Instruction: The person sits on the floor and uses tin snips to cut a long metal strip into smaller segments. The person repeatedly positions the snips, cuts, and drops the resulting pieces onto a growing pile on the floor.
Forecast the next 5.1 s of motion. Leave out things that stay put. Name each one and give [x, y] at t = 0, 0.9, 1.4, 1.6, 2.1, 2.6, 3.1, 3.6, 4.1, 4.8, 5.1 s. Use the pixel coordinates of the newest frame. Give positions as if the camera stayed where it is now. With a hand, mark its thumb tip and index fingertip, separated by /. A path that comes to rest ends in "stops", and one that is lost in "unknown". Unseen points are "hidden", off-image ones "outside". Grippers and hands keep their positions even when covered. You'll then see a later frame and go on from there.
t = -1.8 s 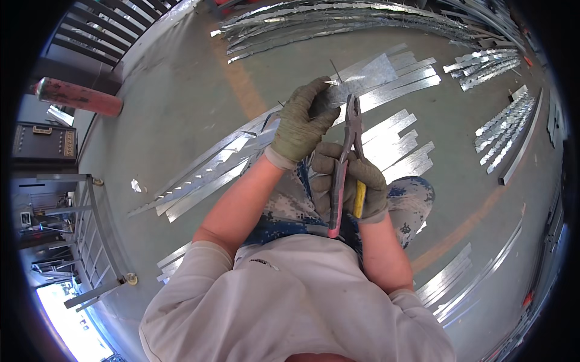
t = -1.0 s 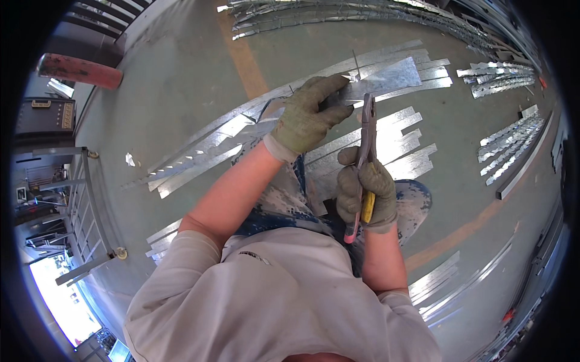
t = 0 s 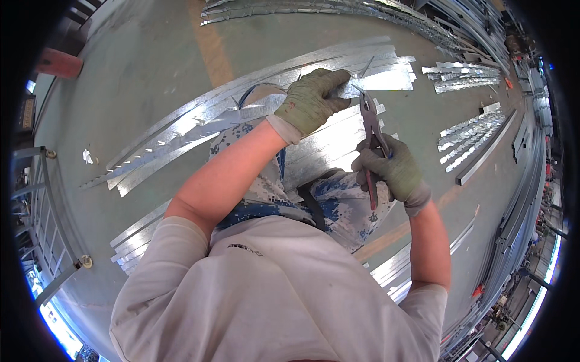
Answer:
pliers with red and yellow handles: [373, 138] [352, 149] [352, 135] [352, 139] [352, 135] [355, 124] [356, 125] [385, 113] [359, 143] [339, 133] [340, 124]
long barbed galvanized metal strip: [263, 107] [260, 103] [259, 105] [259, 104] [261, 106] [274, 102] [261, 105] [251, 93] [260, 89] stops
left hand: [344, 103]/[347, 76] [329, 98]/[338, 71] [332, 101]/[342, 74] [332, 101]/[342, 73] [336, 103]/[346, 79] [341, 104]/[346, 89] [317, 124]/[319, 105] [275, 73]/[297, 74] [293, 66]/[311, 64] stops
right hand: [362, 154]/[363, 150] [339, 158]/[340, 150] [341, 146]/[351, 133] [337, 150]/[348, 131] [342, 151]/[350, 130] [354, 148]/[367, 136] [355, 148]/[368, 129] [381, 140]/[394, 115] [344, 149]/[351, 140] [322, 148]/[327, 133] [328, 142]/[333, 128]

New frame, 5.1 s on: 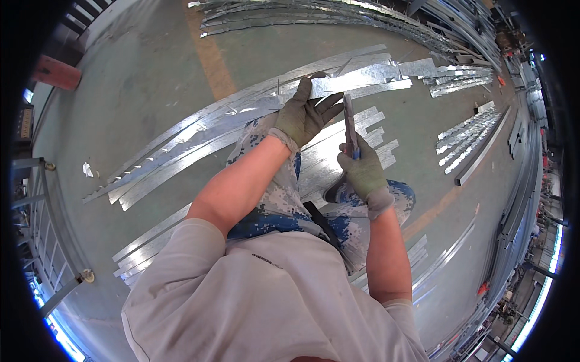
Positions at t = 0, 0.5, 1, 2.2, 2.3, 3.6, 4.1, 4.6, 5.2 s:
pliers with red and yellow handles: [352, 136] [351, 130] [351, 135] [348, 120] [348, 122] [358, 117] [362, 119] [336, 153] [338, 129]
right hand: [341, 154]/[344, 140] [338, 148]/[348, 131] [334, 151]/[341, 136] [339, 145]/[346, 131] [340, 144]/[348, 130] [352, 137]/[377, 112] [373, 135]/[382, 114] [327, 173]/[326, 162] [332, 150]/[341, 131]

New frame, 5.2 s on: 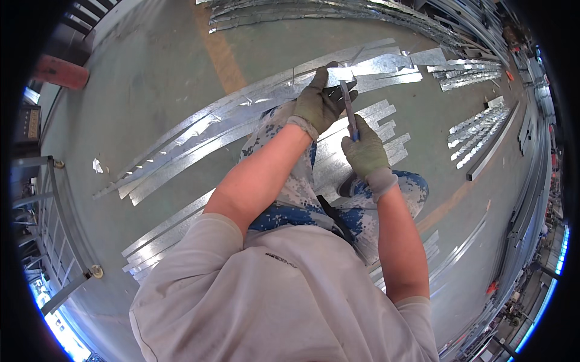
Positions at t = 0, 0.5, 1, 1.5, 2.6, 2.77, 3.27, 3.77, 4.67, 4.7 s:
pliers with red and yellow handles: [351, 118] [347, 117] [351, 102] [355, 107] [407, 101] [404, 100] [363, 126] [348, 125] stops
long barbed galvanized metal strip: [295, 86] [293, 88] [298, 87] [304, 89] [308, 79] [310, 80] [307, 79] [299, 78] [295, 78] [294, 78]
left hand: [319, 70]/[336, 67] [320, 70]/[337, 69] [326, 68]/[340, 69] [328, 70]/[342, 73] [317, 64]/[335, 60] [319, 66]/[335, 62] [315, 66]/[331, 63] [308, 65]/[330, 66] [301, 68]/[321, 67] [301, 69]/[320, 66]
right hand: [345, 138]/[353, 119] [334, 139]/[344, 120] [351, 133]/[369, 116] [359, 134]/[371, 116] [404, 128]/[421, 101] [402, 129]/[419, 104] [364, 145]/[345, 125] [357, 143]/[323, 114] [354, 141]/[327, 131] [352, 141]/[327, 132]

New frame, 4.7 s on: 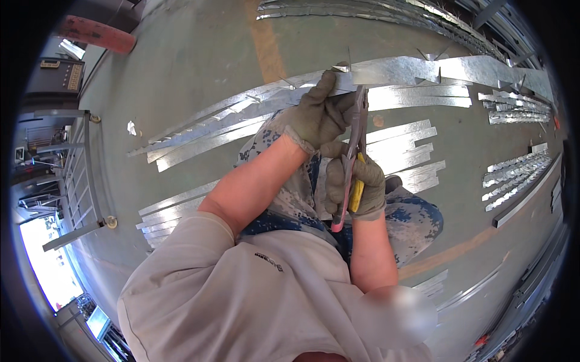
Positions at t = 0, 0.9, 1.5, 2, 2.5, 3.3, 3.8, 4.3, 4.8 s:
pliers with red and yellow handles: [356, 147] [357, 147] [365, 143] [372, 140] [375, 140] [429, 145] [406, 145] [414, 140] [413, 145]
long barbed galvanized metal strip: [313, 83] [311, 88] [315, 90] [332, 90] [333, 89] [366, 74] [365, 79] stops
left hand: [321, 73]/[344, 74] [323, 72]/[343, 71] [332, 75]/[348, 72] [345, 78]/[361, 73] [349, 78]/[362, 73] [349, 67]/[367, 63] [346, 73]/[366, 67] [347, 74]/[366, 69] [351, 75]/[371, 71]
right hand: [359, 165]/[335, 149] [361, 164]/[329, 153] [353, 154]/[347, 154] [357, 154]/[366, 159] [362, 154]/[369, 154] [417, 156]/[411, 149] [389, 153]/[390, 148] [399, 148]/[410, 140] [391, 156]/[399, 142]

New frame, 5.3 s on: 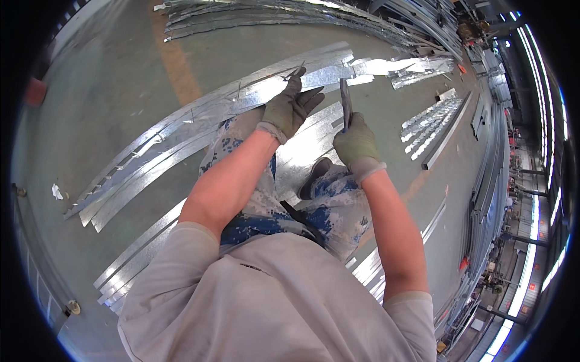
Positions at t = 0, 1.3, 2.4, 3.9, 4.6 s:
pliers with red and yellow handles: [346, 109] [394, 89] [348, 119] [347, 108] [352, 97]
left hand: [292, 76]/[302, 71] [281, 67]/[293, 62] [285, 78]/[294, 73] [291, 80]/[297, 74] [299, 77]/[303, 71]
right hand: [345, 131]/[350, 124] [391, 114]/[401, 98] [340, 131]/[340, 127] [346, 134]/[359, 106] [363, 112]/[372, 96]

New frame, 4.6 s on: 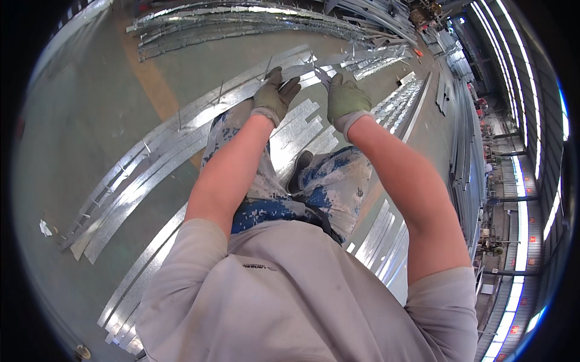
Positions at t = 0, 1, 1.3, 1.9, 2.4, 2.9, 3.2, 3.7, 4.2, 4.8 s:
pliers with red and yellow handles: [327, 83] [309, 108] [310, 104] [309, 102] [308, 97] [310, 103] [308, 88] [338, 75] [333, 86] [316, 108]
long barbed galvanized metal strip: [285, 74] [275, 76] [275, 76] [279, 77] [280, 74] [282, 79] [288, 63] [296, 51] [283, 67] [265, 80]
left hand: [276, 74]/[279, 69] [269, 75]/[272, 70] [269, 75]/[273, 70] [270, 75]/[275, 70] [271, 75]/[276, 71] [269, 81]/[274, 76] [260, 71]/[263, 62] [250, 54]/[268, 51] [265, 62]/[278, 61] [272, 69]/[282, 67]
right hand: [338, 94]/[343, 79] [307, 126]/[304, 114] [308, 122]/[305, 111] [306, 120]/[308, 100] [314, 121]/[322, 97] [310, 121]/[315, 101] [313, 111]/[319, 98] [333, 97]/[338, 76] [336, 106]/[340, 92] [316, 124]/[313, 119]

